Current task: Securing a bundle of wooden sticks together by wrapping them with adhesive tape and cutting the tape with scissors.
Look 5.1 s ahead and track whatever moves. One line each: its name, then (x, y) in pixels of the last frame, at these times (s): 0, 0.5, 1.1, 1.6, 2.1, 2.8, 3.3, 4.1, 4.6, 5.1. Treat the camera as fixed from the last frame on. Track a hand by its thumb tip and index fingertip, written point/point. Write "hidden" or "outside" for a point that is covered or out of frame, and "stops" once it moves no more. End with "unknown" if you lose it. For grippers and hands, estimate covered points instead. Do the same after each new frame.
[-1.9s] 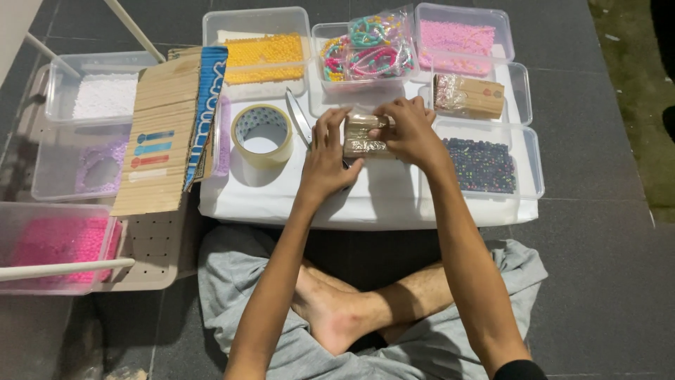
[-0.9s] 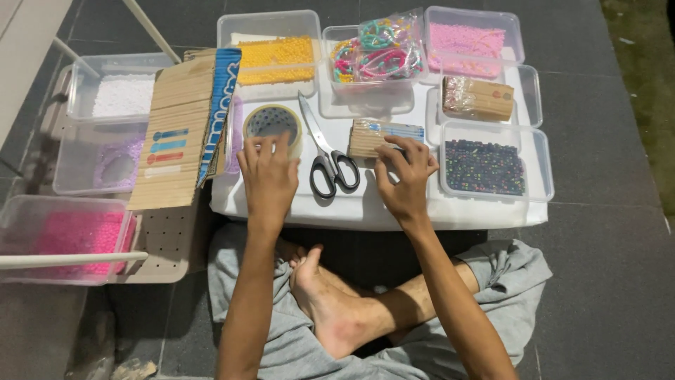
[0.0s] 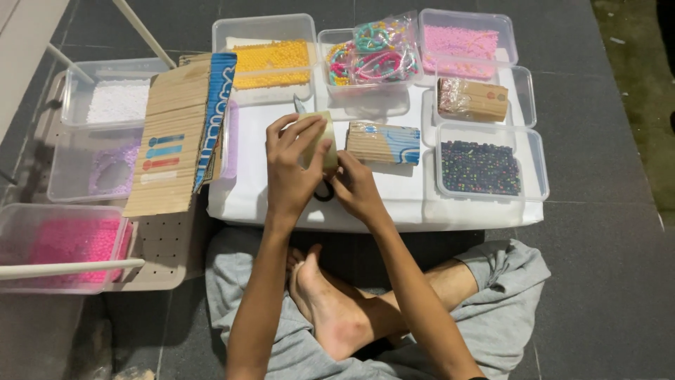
roll of clear tape: (319, 142) (323, 149) (325, 133) (323, 142) (323, 142) (321, 134) (321, 133) (305, 145) (298, 144) (297, 145)
black-handled scissors: (323, 179) (323, 179) (323, 179) (323, 179) (323, 179) (323, 179) (323, 179) (323, 172) (354, 153) (384, 142)
left hand: (333, 139)/(328, 121) (325, 131)/(317, 136) (338, 159)/(352, 160) (328, 145)/(328, 109) (330, 143)/(323, 146) (328, 143)/(323, 150) (336, 146)/(331, 155) (317, 110)/(307, 108) (318, 107)/(303, 105) (323, 115)/(314, 111)
right hand: (330, 175)/(325, 166) (329, 175)/(324, 171) (331, 177)/(330, 164) (326, 168)/(328, 162) (324, 170)/(328, 163) (331, 170)/(328, 159) (331, 167)/(327, 155) (324, 185)/(343, 184) (357, 190)/(380, 174) (357, 197)/(390, 138)

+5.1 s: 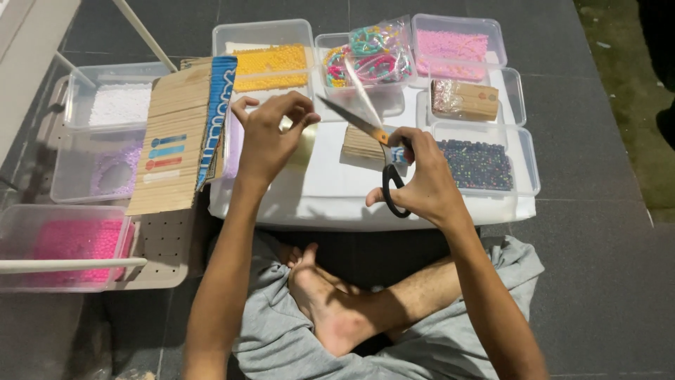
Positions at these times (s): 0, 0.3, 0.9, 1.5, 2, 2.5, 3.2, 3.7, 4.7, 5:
roll of clear tape: (299, 146) (309, 148) (320, 149) (324, 155) (324, 153) (326, 144) (263, 135) (269, 141) stops
black-handled scissors: (384, 142) (388, 148) (404, 147) (392, 138) (384, 138) (383, 145) (330, 160) (355, 159) stops
left hand: (324, 117)/(315, 113) (321, 116)/(320, 107) (333, 122)/(330, 124) (338, 122)/(337, 125) (341, 120)/(336, 120) (353, 153)/(295, 82) (294, 164)/(311, 119) (332, 155)/(330, 141) (343, 116)/(334, 107) (362, 141)/(344, 118)
right hand: (358, 196)/(390, 138) (379, 203)/(399, 149) (402, 201)/(414, 142) (385, 185)/(393, 131) (370, 184)/(389, 136) (383, 170)/(389, 142) (327, 182)/(342, 172) (337, 142)/(339, 136) (370, 125)/(373, 127) (365, 129)/(367, 128)

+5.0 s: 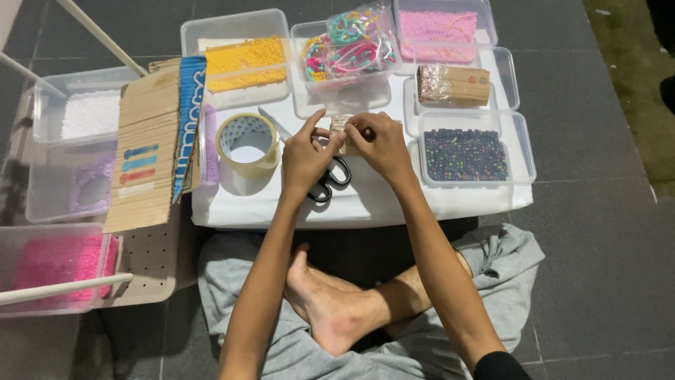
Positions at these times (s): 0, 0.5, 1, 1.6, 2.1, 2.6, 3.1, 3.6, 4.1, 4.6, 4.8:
roll of clear tape: (248, 144) (248, 144) (248, 144) (248, 144) (248, 144) (248, 145) (295, 135) stops
left hand: (343, 138)/(324, 114) (347, 142)/(347, 131) (344, 146)/(344, 122) (343, 148)/(342, 125) (341, 148)/(339, 123) (276, 167)/(267, 158) (298, 142)/(263, 113) (294, 144)/(284, 129) (279, 136)/(268, 147) (288, 154)/(298, 119) (296, 153)/(299, 131)
right hand: (346, 125)/(348, 124) (346, 129)/(357, 103) (351, 119)/(347, 109) (347, 123)/(343, 116) (349, 119)/(349, 114) (345, 124)/(342, 115) (312, 165)/(309, 160) (305, 167)/(309, 165) stops

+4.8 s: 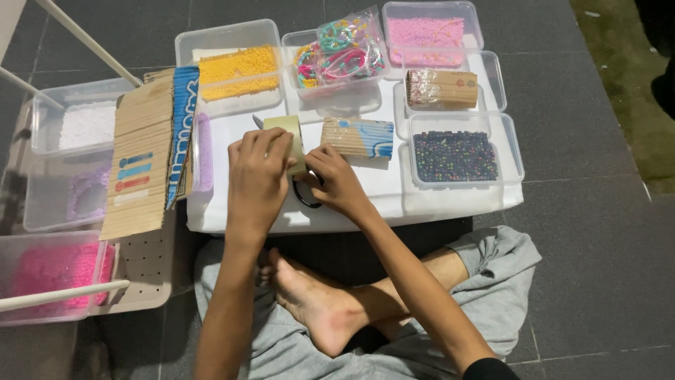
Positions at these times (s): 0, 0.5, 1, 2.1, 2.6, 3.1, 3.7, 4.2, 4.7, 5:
roll of clear tape: (285, 144) (287, 145) (292, 145) hidden (286, 143) (286, 145) (292, 143) (291, 140) (291, 144) (288, 158)
left hand: (291, 161)/(292, 139) (291, 143)/(289, 143) (291, 142)/(289, 140) (293, 140)/(305, 130) (312, 168)/(305, 133) (292, 145)/(288, 150) (317, 176)/(310, 181) (300, 148)/(301, 153) (294, 133)/(296, 129) (282, 119)/(286, 123)
right hand: (301, 175)/(306, 176) (302, 176)/(309, 178) (306, 175)/(305, 174) (310, 179)/(308, 176) (305, 174)/(307, 169) (307, 174)/(307, 164) (307, 176)/(313, 163) (309, 175)/(311, 168) (298, 187)/(308, 169) (316, 192)/(320, 165)

